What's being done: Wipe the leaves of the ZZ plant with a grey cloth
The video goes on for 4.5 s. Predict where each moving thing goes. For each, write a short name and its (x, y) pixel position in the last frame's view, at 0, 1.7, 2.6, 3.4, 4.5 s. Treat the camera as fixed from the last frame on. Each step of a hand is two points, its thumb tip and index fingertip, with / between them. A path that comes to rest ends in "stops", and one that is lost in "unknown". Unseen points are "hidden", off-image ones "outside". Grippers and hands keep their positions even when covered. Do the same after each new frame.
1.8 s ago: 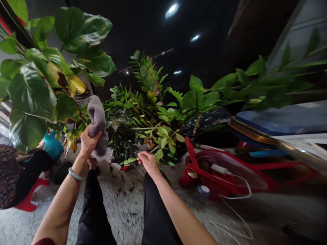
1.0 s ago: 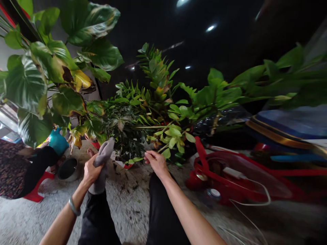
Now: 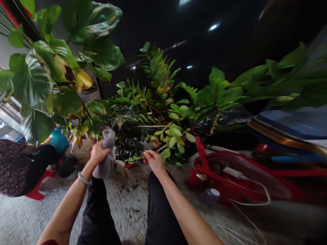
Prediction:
grey cloth: (106, 152) hidden (103, 130) (105, 173) (114, 160)
leafy ZZ plant stem: (145, 157) (152, 156) (147, 157) stops

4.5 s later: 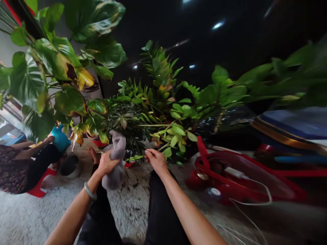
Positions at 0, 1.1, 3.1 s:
grey cloth: (116, 158) (131, 167) (155, 130)
leafy ZZ plant stem: (147, 156) (151, 152) (168, 151)
left hand: (118, 158)/(118, 153) (130, 171)/(135, 161) (156, 133)/(150, 125)
right hand: (145, 149)/(144, 151) (147, 150)/(146, 152) (167, 141)/(169, 144)

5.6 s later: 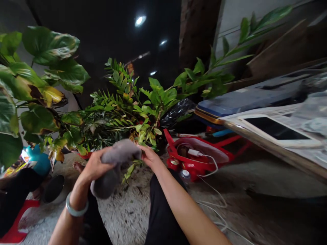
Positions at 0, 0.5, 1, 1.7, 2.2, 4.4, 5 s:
grey cloth: (115, 163) (117, 166) (119, 187) (99, 145) hidden (81, 160) (81, 150)
leafy ZZ plant stem: (139, 152) (141, 151) (139, 151) (136, 156) (136, 158) (129, 153) (130, 154)
left hand: (116, 164)/(117, 153) (118, 166)/(121, 157) (122, 174)/(125, 168) (99, 144)/(99, 138) unknown
right hand: (135, 146)/(138, 146) (137, 145)/(140, 145) (134, 147)/(137, 146) (132, 145)/(134, 146) (132, 148)/(134, 147) (129, 145)/(130, 146) (130, 146)/(131, 146)

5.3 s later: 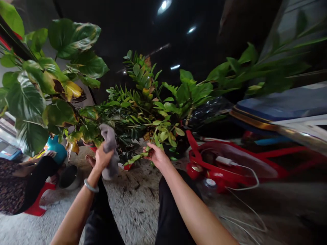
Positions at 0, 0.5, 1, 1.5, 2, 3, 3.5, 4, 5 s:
grey cloth: (109, 150) (113, 131) (112, 118) (112, 118) (117, 129) (119, 161) (114, 153) (112, 156) (108, 160)
left hand: (112, 151)/(109, 144) (114, 138)/(112, 130) (116, 127)/(114, 119) (115, 121)/(112, 114) (117, 129)/(115, 121) (120, 158)/(122, 152) (114, 151)/(116, 142) unknown

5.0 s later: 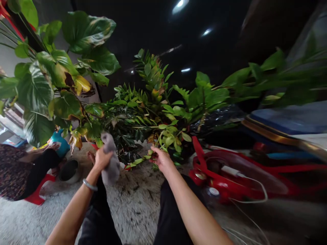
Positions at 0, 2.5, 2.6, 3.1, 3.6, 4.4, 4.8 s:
grey cloth: (110, 157) (121, 155) (117, 131) (123, 135) (133, 142) (127, 127) (124, 134)
left hand: (110, 152)/(109, 147) (121, 151)/(115, 144) (120, 139)/(114, 130) (120, 140)/(123, 129) (125, 142)/(130, 131) (122, 139)/(125, 129) (118, 138)/(121, 127)

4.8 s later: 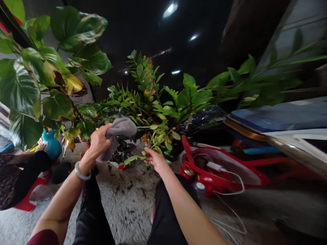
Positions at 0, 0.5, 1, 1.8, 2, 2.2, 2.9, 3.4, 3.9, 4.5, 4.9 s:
grey cloth: (117, 134) (116, 154) (118, 145) (122, 129) (121, 153) (117, 151) (96, 135) (92, 144) (95, 157) (96, 154) (103, 163)
left hand: (111, 138)/(114, 127) (113, 153)/(118, 144) unknown

